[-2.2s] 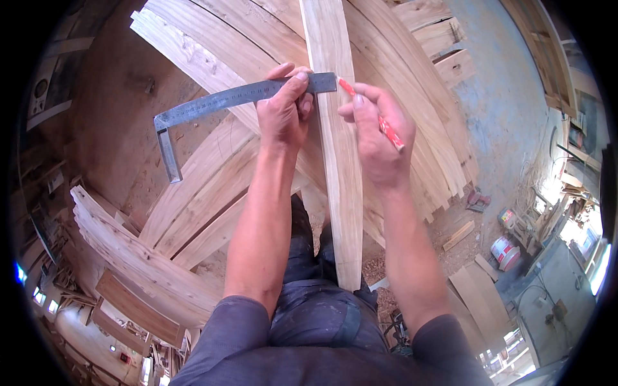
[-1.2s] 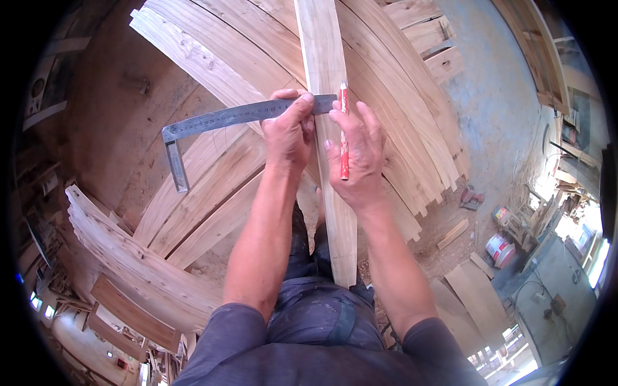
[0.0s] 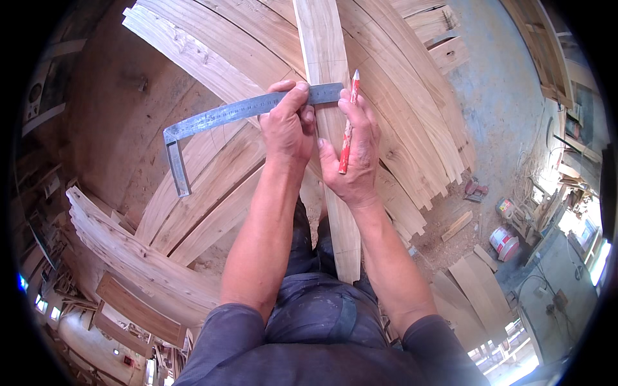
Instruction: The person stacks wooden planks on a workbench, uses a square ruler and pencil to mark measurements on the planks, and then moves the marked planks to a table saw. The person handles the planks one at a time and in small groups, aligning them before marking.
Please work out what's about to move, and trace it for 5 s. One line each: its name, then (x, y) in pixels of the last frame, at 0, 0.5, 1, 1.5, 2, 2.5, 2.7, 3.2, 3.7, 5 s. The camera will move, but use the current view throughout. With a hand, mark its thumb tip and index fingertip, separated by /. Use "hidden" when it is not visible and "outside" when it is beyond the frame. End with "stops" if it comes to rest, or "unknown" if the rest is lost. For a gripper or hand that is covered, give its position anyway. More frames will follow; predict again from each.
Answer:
metal try square ruler: (234, 111) (236, 109) (240, 109) (241, 108) (241, 108) (242, 105) (242, 105) (236, 77) (239, 152) (208, 193)
red and white carpenter pencil: (350, 123) (350, 122) (350, 123) (350, 124) (369, 137) (372, 141) (372, 139) (371, 104) (383, 157) (252, 167)
left hand: (302, 86)/(289, 80) (302, 86)/(292, 81) (301, 85)/(292, 82) (299, 87)/(290, 83) (299, 88)/(289, 84) (300, 87)/(288, 84) (299, 87)/(288, 84) (293, 59)/(287, 56) (302, 141)/(290, 134) (241, 204)/(244, 206)
right hand: (330, 143)/(346, 101) (329, 144)/(347, 102) (329, 146)/(346, 102) (329, 145)/(345, 103) (342, 148)/(360, 112) (363, 140)/(367, 116) (363, 136)/(367, 119) (360, 103)/(363, 85) (370, 149)/(371, 127) (267, 192)/(250, 173)

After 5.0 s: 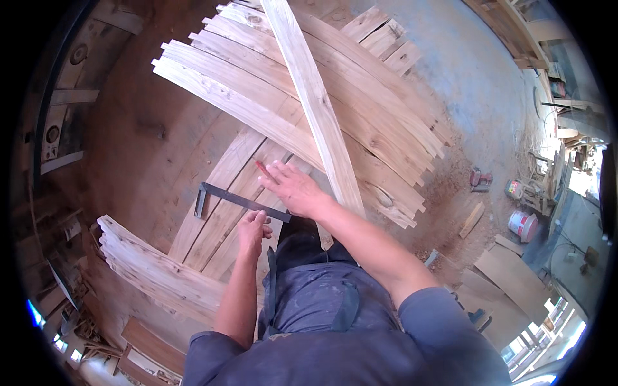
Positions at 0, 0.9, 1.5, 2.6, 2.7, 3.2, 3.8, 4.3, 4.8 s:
metal try square ruler: (235, 199) (246, 212) (246, 212) hidden hidden hidden hidden hidden hidden
red and white carpenter pencil: (267, 174) (256, 189) (256, 189) hidden hidden hidden hidden hidden hidden
long pale wooden plank with tenon ends: (315, 104) (348, 171) (457, 185) (492, 260) (498, 257) (511, 250) (506, 242) (501, 238) (497, 239)
left hand: (262, 211)/(265, 214) (367, 180)/(355, 170) (477, 220)/(474, 197) (509, 233)/(519, 232) (518, 229)/(527, 230) (543, 234)/(547, 241) (541, 229)/(541, 236) (535, 228)/(535, 235) (533, 231)/(534, 235)
right hand: (282, 192)/(267, 177) (390, 282)/(401, 268) (402, 288)/(420, 280) (513, 277)/(512, 272) (518, 275)/(517, 268) (526, 270)/(526, 265) (524, 261)/(524, 258) (521, 258)/(521, 253) (519, 258)/(518, 254)

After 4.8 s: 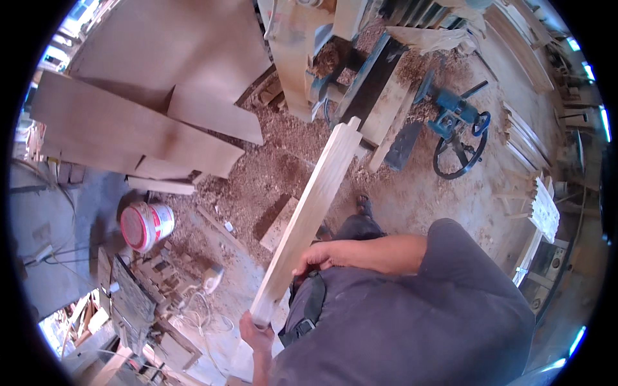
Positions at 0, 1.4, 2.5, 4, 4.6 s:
long pale wooden plank with tenon ends: (292, 247) (286, 265) (294, 245) (288, 240) (308, 188)
left hand: (264, 320)/(249, 312) (254, 344)/(237, 341) (265, 338)/(250, 334) (261, 307)/(251, 298) (307, 214)/(290, 189)
right hand: (293, 273)/(289, 275) (292, 272)/(285, 275) (291, 258)/(289, 262) (395, 126)/(394, 103) (496, 130)/(495, 118)

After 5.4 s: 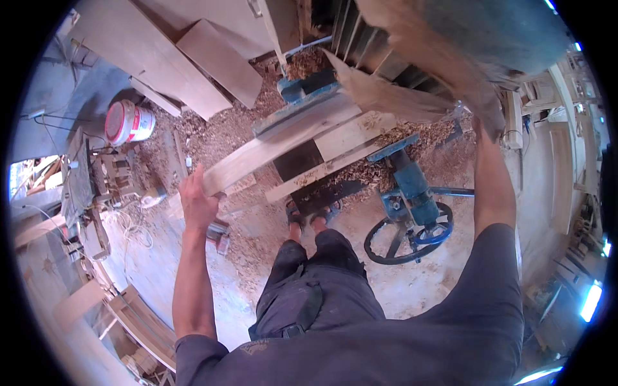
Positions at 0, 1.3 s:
long pale wooden plank with tenon ends: (266, 148) (300, 127)
left hand: (221, 194)/(204, 164) (243, 171)/(232, 139)
right hand: (466, 94)/(464, 89) (465, 205)/(453, 223)

